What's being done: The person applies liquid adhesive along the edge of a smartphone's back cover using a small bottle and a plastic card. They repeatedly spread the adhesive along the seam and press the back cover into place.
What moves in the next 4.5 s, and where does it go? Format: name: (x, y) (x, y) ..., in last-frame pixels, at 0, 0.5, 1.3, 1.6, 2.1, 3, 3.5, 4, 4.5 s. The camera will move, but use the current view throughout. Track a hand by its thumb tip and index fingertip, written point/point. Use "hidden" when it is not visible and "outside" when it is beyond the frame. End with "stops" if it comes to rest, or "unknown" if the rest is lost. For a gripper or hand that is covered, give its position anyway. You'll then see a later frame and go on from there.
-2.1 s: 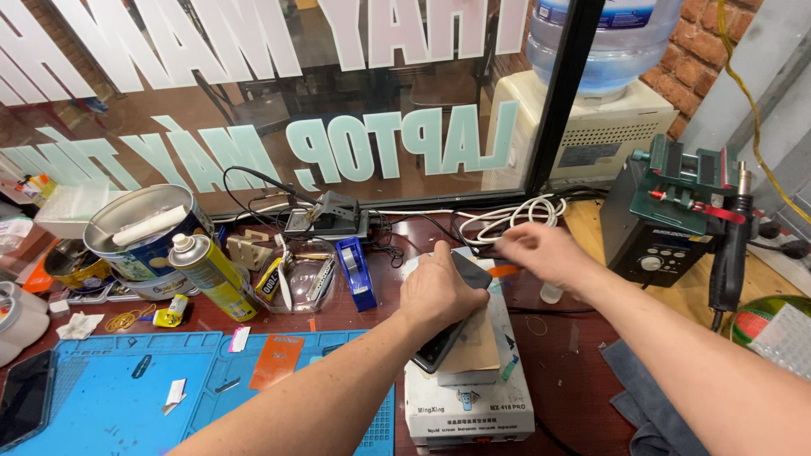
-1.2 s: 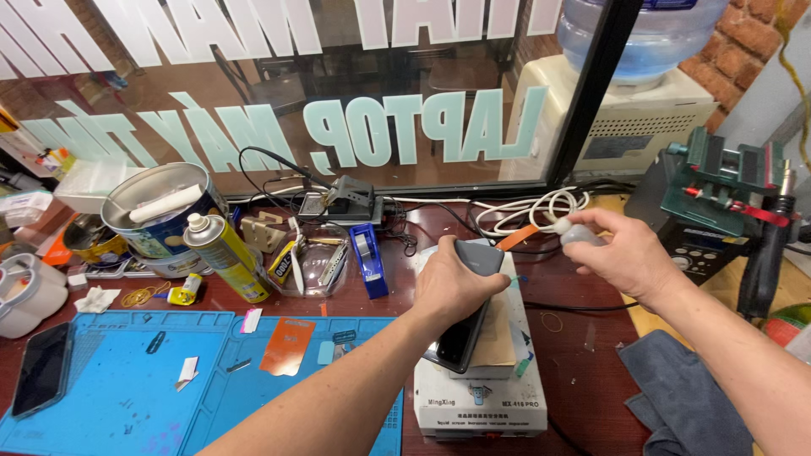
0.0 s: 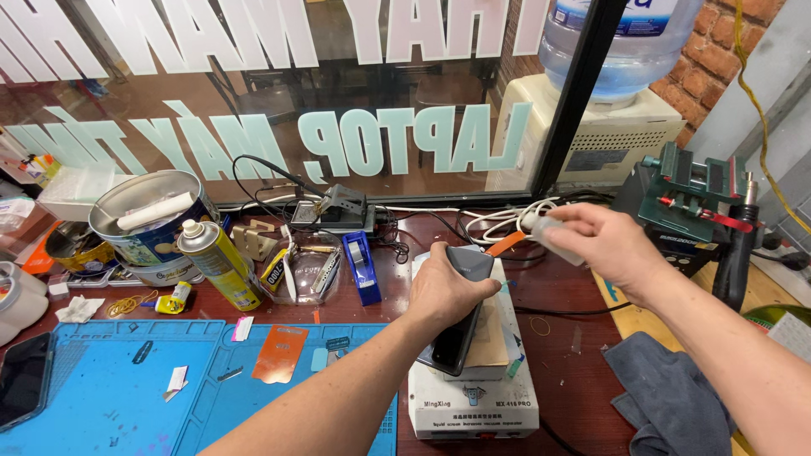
small translucent dropper bottle: (558, 238) (558, 275) (546, 289) stops
narrow orange plastic card: (506, 243) (503, 251) (498, 263) (494, 261) (496, 266) (497, 273) (498, 276) (506, 277) (519, 258)
left hand: (495, 288)/(439, 245) (493, 294)/(444, 261) (496, 297)/(451, 256) (496, 295)/(449, 257) (497, 295)/(451, 263) (498, 308)/(455, 263) (499, 307)/(453, 268) (498, 306)/(454, 269) (499, 279)/(439, 243)
right hand: (553, 233)/(548, 217) (550, 283)/(562, 265) (501, 261)/(496, 261) (501, 263)/(500, 263) (503, 270)/(501, 270) (498, 272)/(498, 274) (502, 275)/(498, 276) (509, 273)/(505, 276) (529, 260)/(525, 258)

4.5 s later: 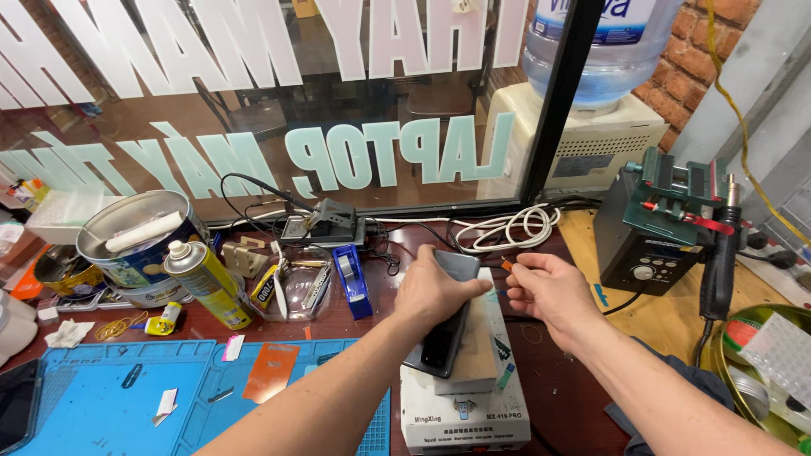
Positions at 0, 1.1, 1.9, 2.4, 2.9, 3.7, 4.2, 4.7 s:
dark smartphone: (442, 315) (458, 283) (459, 284) (435, 289) (433, 293) (431, 285) (431, 298) (434, 297)
narrow orange plastic card: (508, 266) (489, 249) (493, 254) (483, 251) (484, 249) hidden hidden hidden
left hand: (488, 288)/(428, 253) (464, 287)/(469, 265) (464, 287)/(469, 263) (465, 296)/(469, 263) (465, 290)/(468, 263) (467, 310)/(461, 249) (469, 306)/(456, 263) (478, 309)/(457, 270)
right hand: (518, 268)/(514, 265) (497, 249)/(492, 251) (498, 252)/(493, 255) (494, 251)/(496, 255) (486, 247)/(489, 252) (488, 282)/(493, 288) (489, 279)/(488, 279) (489, 284)/(487, 285)

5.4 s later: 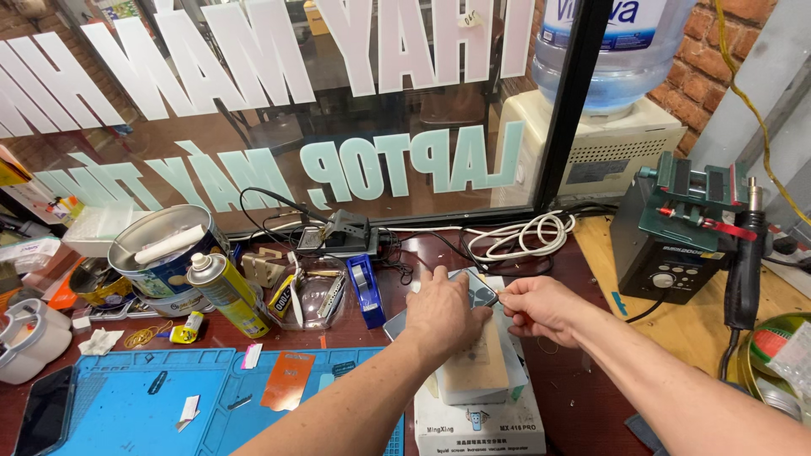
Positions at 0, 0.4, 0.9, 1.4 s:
narrow orange plastic card: hidden hidden (516, 311) (501, 285)
left hand: (488, 316)/(462, 289) (489, 312)/(461, 282) (462, 340)/(433, 299) (464, 320)/(429, 297)
right hand: (498, 297)/(503, 305) (497, 296)/(501, 302) (501, 290)/(500, 297) (498, 324)/(502, 312)

